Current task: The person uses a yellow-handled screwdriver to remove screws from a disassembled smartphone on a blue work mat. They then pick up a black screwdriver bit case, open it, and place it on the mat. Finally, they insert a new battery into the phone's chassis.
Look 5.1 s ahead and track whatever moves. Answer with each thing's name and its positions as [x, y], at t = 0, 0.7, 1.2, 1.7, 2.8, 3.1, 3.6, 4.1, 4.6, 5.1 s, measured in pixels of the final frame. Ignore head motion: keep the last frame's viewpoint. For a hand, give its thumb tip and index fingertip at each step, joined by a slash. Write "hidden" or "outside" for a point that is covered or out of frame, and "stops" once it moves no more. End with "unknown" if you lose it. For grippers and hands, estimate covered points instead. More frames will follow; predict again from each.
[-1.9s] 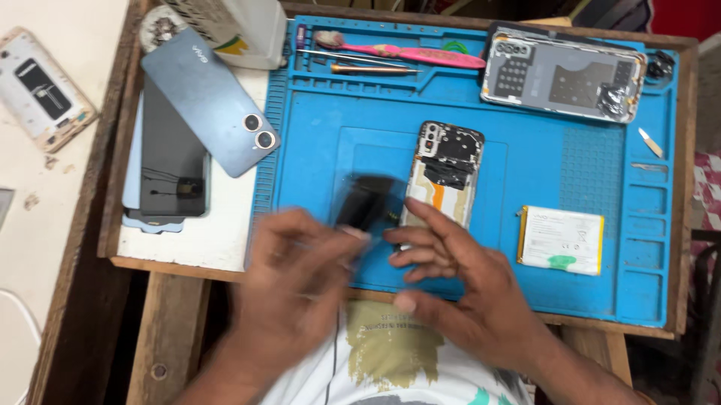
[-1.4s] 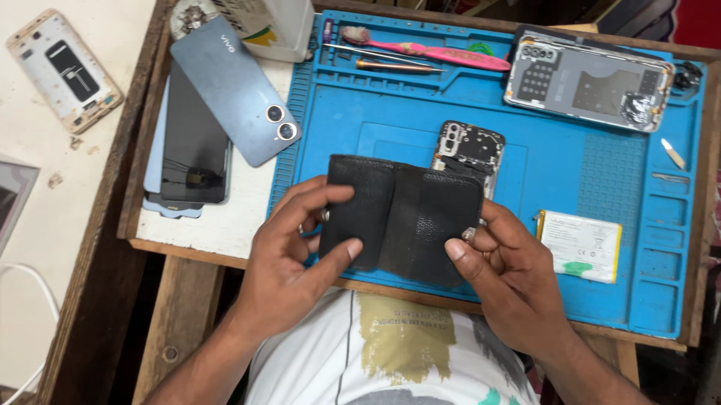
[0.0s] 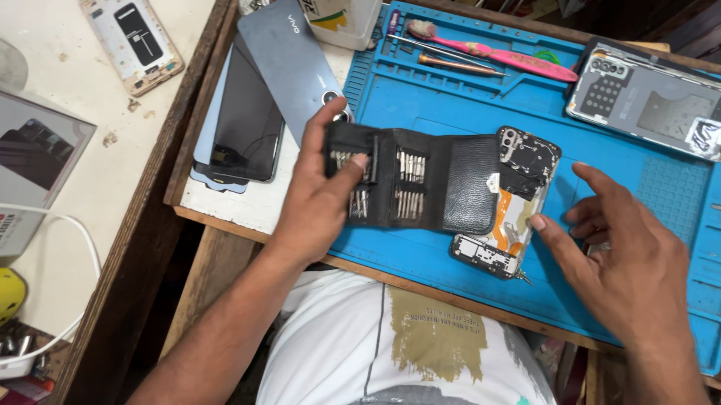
black leather screwdriver bit case: [410, 180] [409, 180] [427, 173] [427, 165] [424, 160] stops
disassembled phone chassis with orange flex cable: [509, 205] [510, 204] [540, 204] [578, 209] [473, 177] [462, 171] [511, 209] [515, 218] [519, 227] [512, 229]
yellow and black screwdriver: hidden hidden [488, 236] [488, 236] [508, 254] [514, 259] [654, 231] stops
left hand: [365, 157]/[341, 94] [316, 169]/[293, 105] [343, 174]/[339, 135] [461, 238]/[476, 191] [429, 173]/[456, 161] [419, 166]/[446, 159] [461, 197]/[487, 185] [469, 208]/[486, 179] [465, 215]/[485, 200] [460, 207]/[474, 204]
right hand: [542, 225]/[584, 172] [528, 231]/[564, 167] [575, 220]/[616, 166] [620, 222]/[668, 158] [528, 257]/[542, 203] [531, 289]/[540, 251] [534, 239]/[562, 175] [524, 254]/[552, 173] [526, 265]/[544, 193] [529, 260]/[530, 209]

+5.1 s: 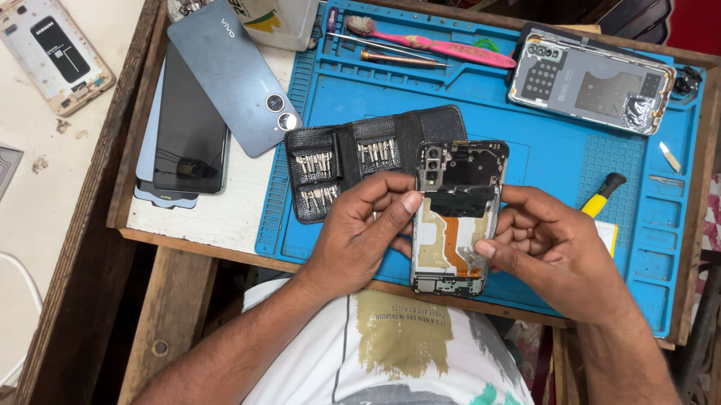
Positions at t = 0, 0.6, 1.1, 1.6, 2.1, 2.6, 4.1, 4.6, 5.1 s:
disassembled phone chassis with orange flex cable: [457, 218] [456, 219] [446, 246] [446, 256] [451, 259] [437, 221] [456, 158] [473, 151] [428, 152]
left hand: [412, 201]/[427, 196] [413, 206]/[426, 183] [416, 209]/[426, 205] [418, 223]/[428, 218] [430, 228]/[435, 213] [399, 189]/[405, 182] [429, 242]/[404, 136] [438, 241]/[413, 140] [368, 162]/[442, 163]
right hand: [487, 246]/[484, 195] [483, 249]/[491, 175] [489, 235]/[494, 180] [493, 226]/[483, 193] [506, 208]/[491, 202] [472, 233]/[458, 194] [493, 221]/[477, 189] [470, 244]/[495, 185] [409, 284]/[413, 247]

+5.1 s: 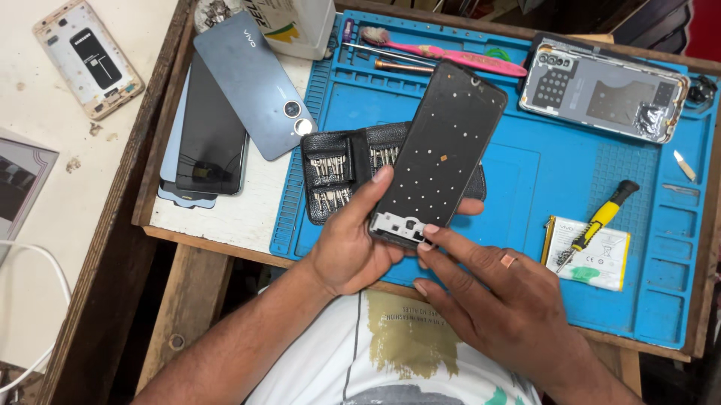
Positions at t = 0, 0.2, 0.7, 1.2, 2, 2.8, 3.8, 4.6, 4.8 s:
disassembled phone chassis with orange flex cable: [438, 158] [436, 155] [439, 164] [442, 167] [440, 164] [446, 159] [418, 181] [448, 139] [448, 141]
left hand: [380, 166]/[452, 168] [376, 159]/[449, 164] [375, 164]/[451, 170] [380, 169]/[438, 193] [380, 168]/[436, 191] [390, 187]/[444, 196] [438, 252]/[429, 149] [422, 205]/[418, 142] [422, 204]/[417, 141]
right hand: [418, 286]/[422, 250] [423, 286]/[421, 259] [424, 286]/[421, 267] [456, 262]/[449, 239] [452, 259]/[457, 240] [449, 266]/[426, 239] [446, 266]/[456, 238] [485, 239]/[475, 211] [475, 241]/[477, 215]

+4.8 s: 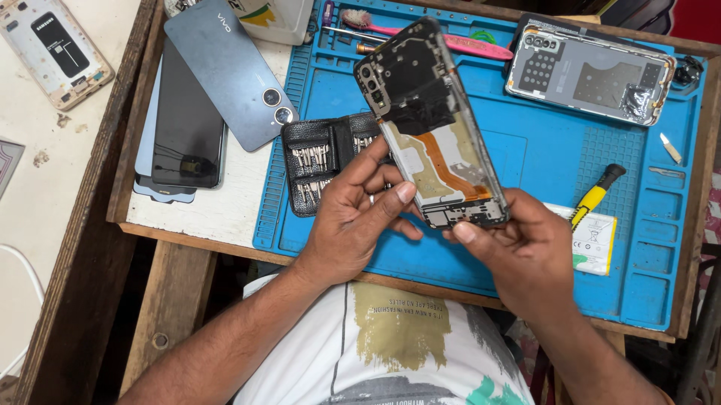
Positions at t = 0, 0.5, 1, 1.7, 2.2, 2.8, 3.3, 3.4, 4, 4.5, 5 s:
disassembled phone chassis with orange flex cable: [433, 126] [376, 189] [363, 176] [396, 195] [437, 244] [433, 239] [434, 243] [435, 241] [410, 221] [380, 188] [447, 153]
left hand: [407, 190]/[401, 127] [331, 182]/[428, 155] [286, 165]/[417, 183] [304, 176]/[442, 215] [394, 200]/[477, 255] [344, 173]/[465, 241] [376, 188]/[458, 257] [377, 185]/[458, 254] [341, 139]/[409, 116] [329, 115]/[408, 136] [427, 204]/[431, 181]
right hand: [462, 227]/[463, 201] [430, 260]/[436, 263] [417, 288]/[414, 275] [436, 256]/[449, 258] [508, 199]/[494, 181] [509, 194]/[496, 186] [509, 195]/[501, 196] [512, 195]/[499, 190] [459, 288]/[465, 287] [439, 271]/[448, 207] [466, 219]/[469, 170]

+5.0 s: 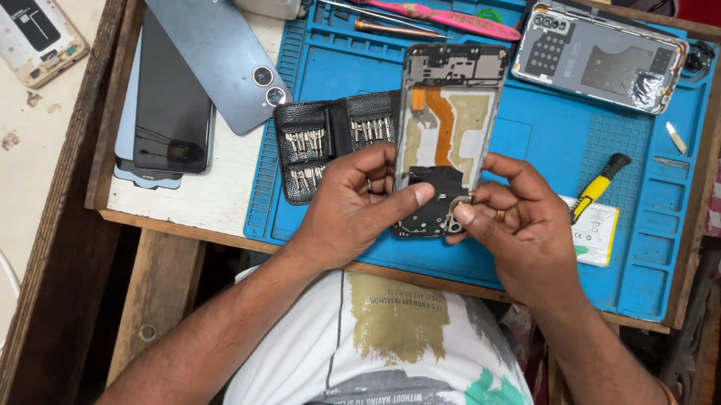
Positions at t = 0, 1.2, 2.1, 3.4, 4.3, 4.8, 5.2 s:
disassembled phone chassis with orange flex cable: [448, 141] [473, 149] [447, 108] [455, 110] [461, 111] stops
left hand: [427, 194]/[431, 170] [425, 199]/[434, 180] [410, 179]/[417, 137] [414, 181]/[412, 117] [400, 169]/[414, 124] stops
right hand: [466, 210]/[470, 158] [490, 190]/[475, 171] [476, 204]/[480, 141] [483, 206]/[487, 142] [481, 208]/[483, 142] [483, 208]/[486, 141] [482, 208]/[488, 140]

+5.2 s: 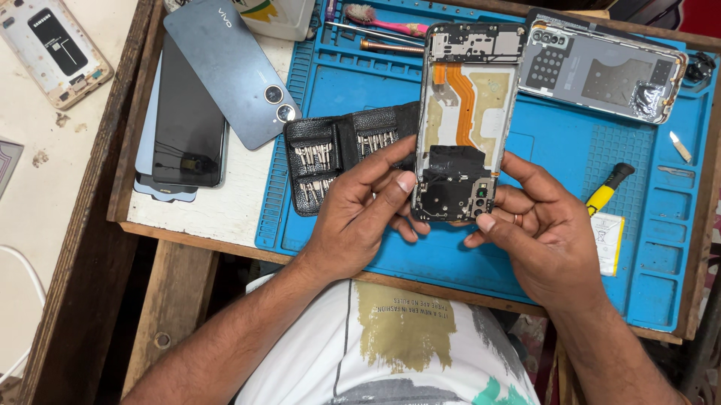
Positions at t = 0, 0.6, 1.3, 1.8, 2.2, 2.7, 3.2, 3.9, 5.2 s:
disassembled phone chassis with orange flex cable: [467, 124] [470, 122] [446, 141] [465, 216] [458, 209] [464, 206] stops
light blue gradient Vivo back cover: [602, 70] [602, 70] [602, 70] [585, 78] [700, 75] [462, 173] [314, 98] [387, 189] [272, 116]
black printed card packet: hidden hidden [593, 56] [593, 56] [593, 56] [593, 56] [593, 56] [596, 61] [634, 100]
left hand: [406, 182]/[418, 140] [406, 184]/[417, 141] [402, 186]/[413, 153] [431, 215]/[443, 191] [435, 208]/[428, 178] [413, 157]/[424, 145] [256, 80]/[277, 92] [375, 149]/[376, 104] [251, 85]/[277, 58]
right hand: [487, 218]/[492, 151] [486, 218]/[489, 154] [505, 204]/[529, 146] [585, 133]/[650, 46] outside/[622, 122] [521, 185]/[442, 180] [632, 142]/[621, 129] [604, 117]/[638, 53] [693, 105]/[671, 94]

